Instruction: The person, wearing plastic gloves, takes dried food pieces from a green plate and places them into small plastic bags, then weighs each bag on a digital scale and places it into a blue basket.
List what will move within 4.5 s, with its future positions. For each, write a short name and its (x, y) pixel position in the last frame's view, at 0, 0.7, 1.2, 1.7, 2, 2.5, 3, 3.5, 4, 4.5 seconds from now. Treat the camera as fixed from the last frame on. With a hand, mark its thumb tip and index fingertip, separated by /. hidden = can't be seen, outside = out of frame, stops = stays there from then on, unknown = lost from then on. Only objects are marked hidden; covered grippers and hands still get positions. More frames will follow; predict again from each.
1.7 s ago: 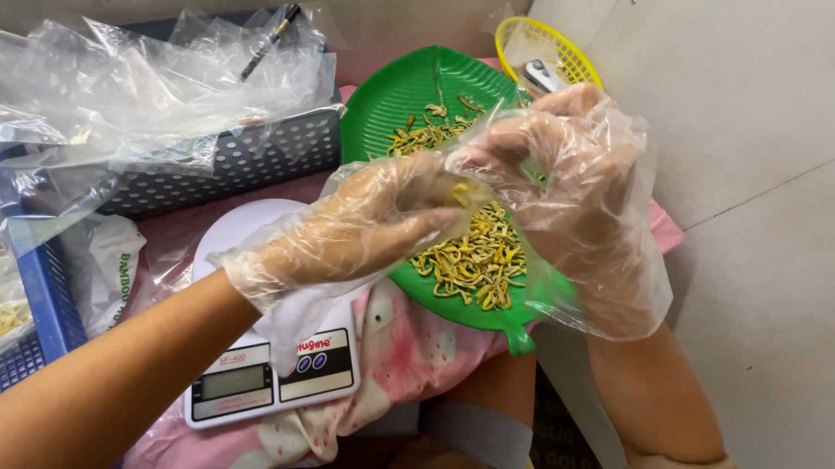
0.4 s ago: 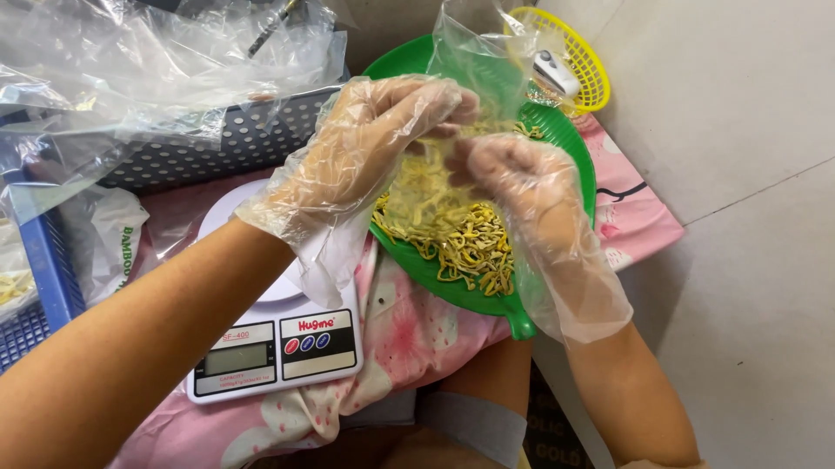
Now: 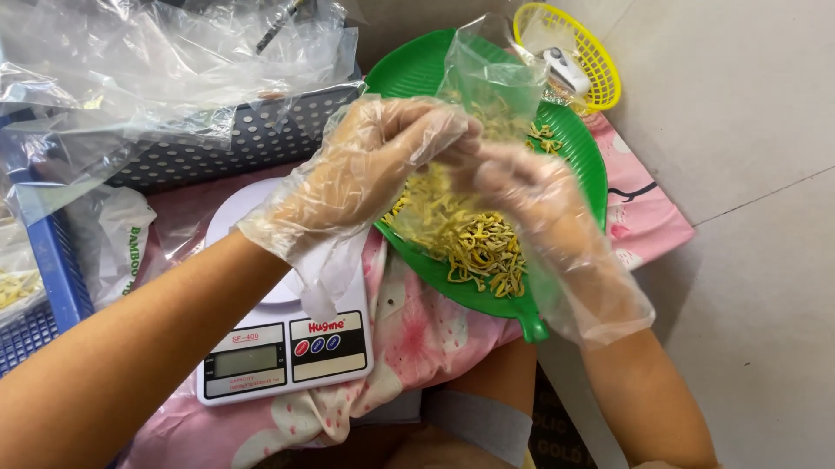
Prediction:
small clear plastic bag: (467, 137) (470, 165) (470, 170) (479, 175) (475, 181) (478, 173) (477, 167) (477, 166) (506, 148) (497, 115)
pinch of dried yellow food strips: hidden hidden hidden (551, 119) (498, 129) (491, 141) (485, 151) (485, 159) (503, 168) hidden
left hand: (457, 114)/(479, 144) (451, 159)/(478, 155) (448, 162)/(470, 161) (453, 174)/(474, 175) (461, 176)/(478, 176) (458, 175)/(480, 168) (457, 164)/(480, 159) (460, 169)/(479, 148) (484, 196)/(488, 198) (501, 138)/(508, 143)
right hand: (480, 176)/(460, 149) (465, 234)/(466, 218) (530, 161)/(534, 152) (557, 114)/(562, 108) (501, 127)/(513, 122) (510, 133)/(508, 99) (511, 120)/(512, 117) (509, 133)/(503, 121) (564, 136)/(593, 94) (570, 125)/(557, 57)

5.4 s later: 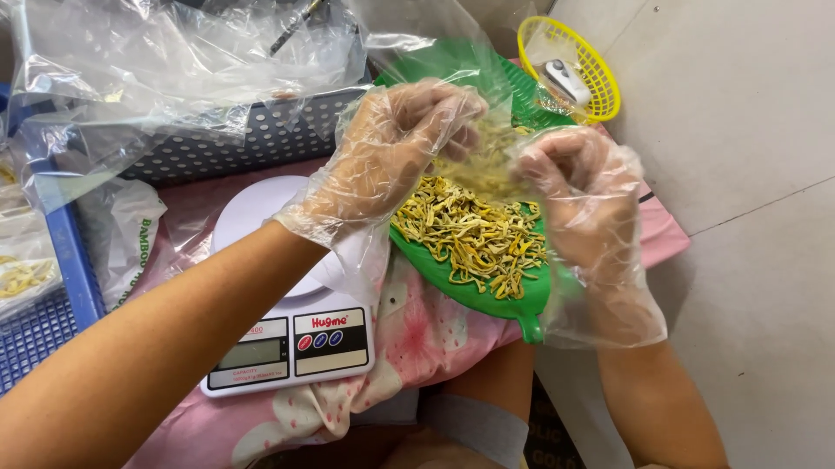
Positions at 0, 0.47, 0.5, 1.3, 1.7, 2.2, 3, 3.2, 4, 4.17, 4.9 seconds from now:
small clear plastic bag: (463, 104) (525, 97) (537, 96) (575, 97) (506, 163) (501, 172) (484, 145) (476, 156) (505, 196) (500, 199) (506, 193)
pinch of dried yellow food strips: hidden hidden hidden (457, 171) (453, 165) (443, 195) (424, 257) (437, 259) (532, 171) (537, 161) (516, 159)
left hand: (469, 104)/(486, 116) (472, 130)/(473, 152) (481, 129)/(483, 150) (456, 190)/(441, 193) (452, 188)/(450, 194) (450, 194)/(459, 180) (492, 90)/(462, 132) (478, 105)/(454, 136) (447, 246)/(427, 273) (448, 249)/(417, 286) (511, 202)/(486, 216)
right hand: (528, 151)/(533, 159) (441, 217)/(430, 212) (442, 213)/(435, 210) (461, 153)/(466, 155) (492, 176)/(500, 135) (489, 196)/(480, 151) (453, 224)/(419, 221) (459, 253)/(427, 239) (562, 211)/(534, 180) (557, 205)/(530, 175) (587, 180)/(549, 153)

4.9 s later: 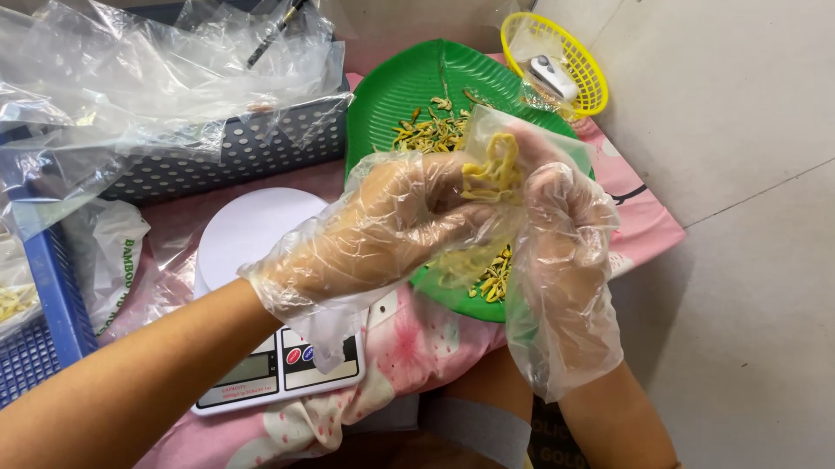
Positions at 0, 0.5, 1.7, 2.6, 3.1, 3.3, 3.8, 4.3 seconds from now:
pinch of dried yellow food strips: (493, 167) (485, 157) (479, 162) (495, 153) (490, 153) (491, 157) (489, 149) (496, 172)
left hand: (490, 212)/(467, 226) (473, 195)/(432, 229) (464, 203)/(419, 229) (468, 184)/(459, 180) (465, 186)/(444, 194) (461, 185)/(445, 192) (461, 181)/(448, 193) (466, 201)/(456, 200)
right hand: (565, 187)/(529, 158) (588, 187)/(574, 143) (490, 205)/(489, 199) (489, 204)/(514, 214) (484, 201)/(499, 192) (523, 189)/(505, 188) (479, 198)/(478, 164) (484, 196)/(477, 176)

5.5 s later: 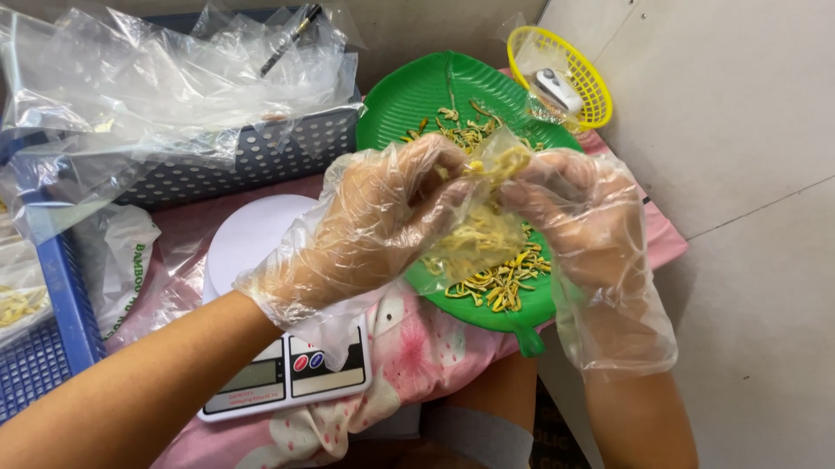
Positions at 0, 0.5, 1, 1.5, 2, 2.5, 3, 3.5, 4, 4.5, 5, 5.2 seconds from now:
small clear plastic bag: (483, 208) (501, 214) (484, 228) (486, 203) (488, 210) (507, 183) (473, 255) (486, 185) stops
pinch of dried yellow food strips: (501, 164) (493, 171) (478, 180) (480, 171) (479, 186) (506, 153) (444, 274) (477, 237) (472, 228) (486, 211) stops
left hand: (464, 186)/(458, 190) (478, 211)/(445, 198) (470, 192)/(450, 205) (471, 185)/(449, 201) (471, 210)/(435, 211) (458, 166)/(475, 238) (466, 214)/(510, 207) (465, 198)/(509, 160) (456, 169)/(503, 174) (487, 237)/(514, 198) (473, 220)/(461, 242) (476, 225)/(479, 227)
right hand: (500, 186)/(507, 185) (507, 190)/(527, 177) (529, 176)/(514, 178) (495, 202)/(491, 177) (487, 215)/(472, 190) (511, 167)/(520, 152) (455, 239)/(465, 236) (496, 235)/(484, 190) (494, 231)/(496, 242) (512, 221)/(511, 223) (545, 190)/(550, 192) (528, 207)/(509, 149)

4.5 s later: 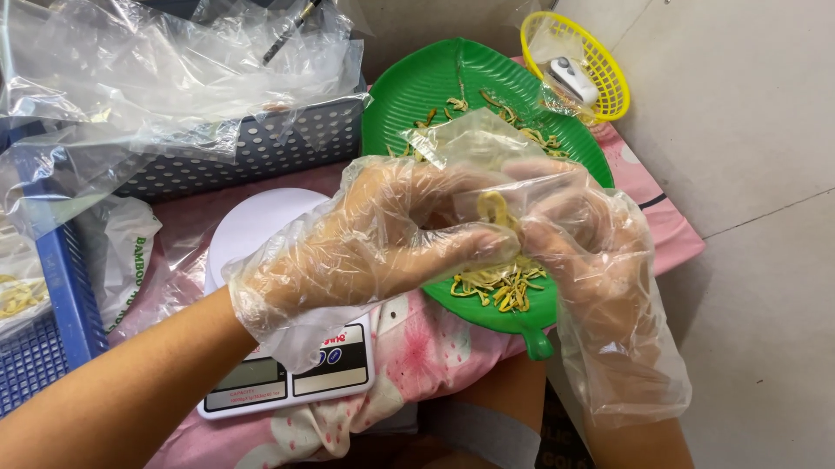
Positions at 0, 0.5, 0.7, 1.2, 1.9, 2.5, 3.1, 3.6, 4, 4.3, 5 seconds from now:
small clear plastic bag: (489, 182) (496, 181) (492, 179) (524, 169) (528, 228) (505, 207) (483, 221) (215, 261) outside outside outside
pinch of dried yellow food strips: (496, 211) (499, 205) (496, 208) (504, 202) (497, 238) (495, 199) (475, 210) (222, 263) outside outside outside
left hand: (496, 241)/(526, 198) (482, 221)/(468, 243) (485, 226)/(489, 228) (488, 183)/(437, 117) (518, 259)/(522, 188) (490, 218)/(503, 169) (474, 231)/(462, 208) (250, 227)/(234, 254) outside outside outside
right hand: (524, 223)/(523, 224) (559, 188)/(564, 190) (542, 209)/(522, 144) (520, 213)/(520, 202) (526, 226)/(534, 214) (526, 205)/(535, 164) (501, 203)/(501, 197) (304, 242)/(308, 228) (58, 284)/(36, 257) outside outside

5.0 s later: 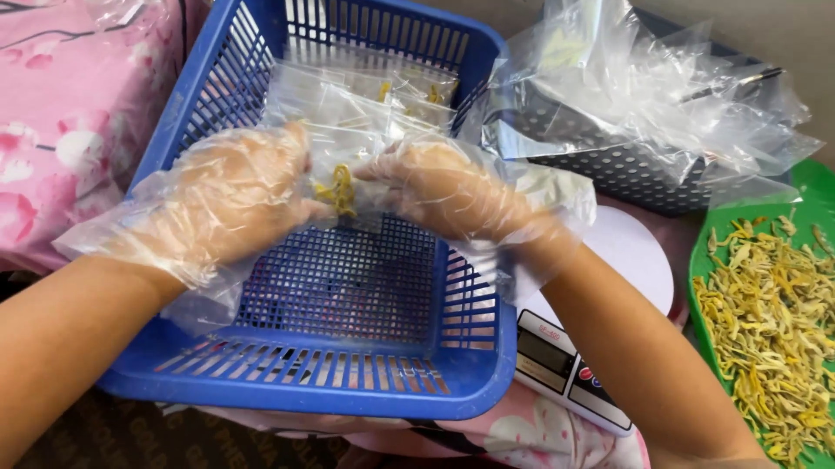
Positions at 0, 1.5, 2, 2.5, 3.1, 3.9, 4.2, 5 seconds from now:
small clear plastic bag: (346, 193) (367, 177) (367, 177) (367, 177) (367, 177) hidden hidden hidden
small clear plastic bag: hidden hidden (636, 113) (662, 109) (765, 121) outside outside outside
left hand: (331, 224)/(299, 185) (606, 219)/(578, 199) (607, 226)/(651, 139) (646, 169)/(640, 155) (736, 145)/(737, 85) outside outside outside
right hand: (372, 202)/(353, 170) (756, 104)/(752, 98) (691, 120)/(682, 136) (660, 138)/(653, 133) (834, 102)/outside outside outside/(822, 338) outside

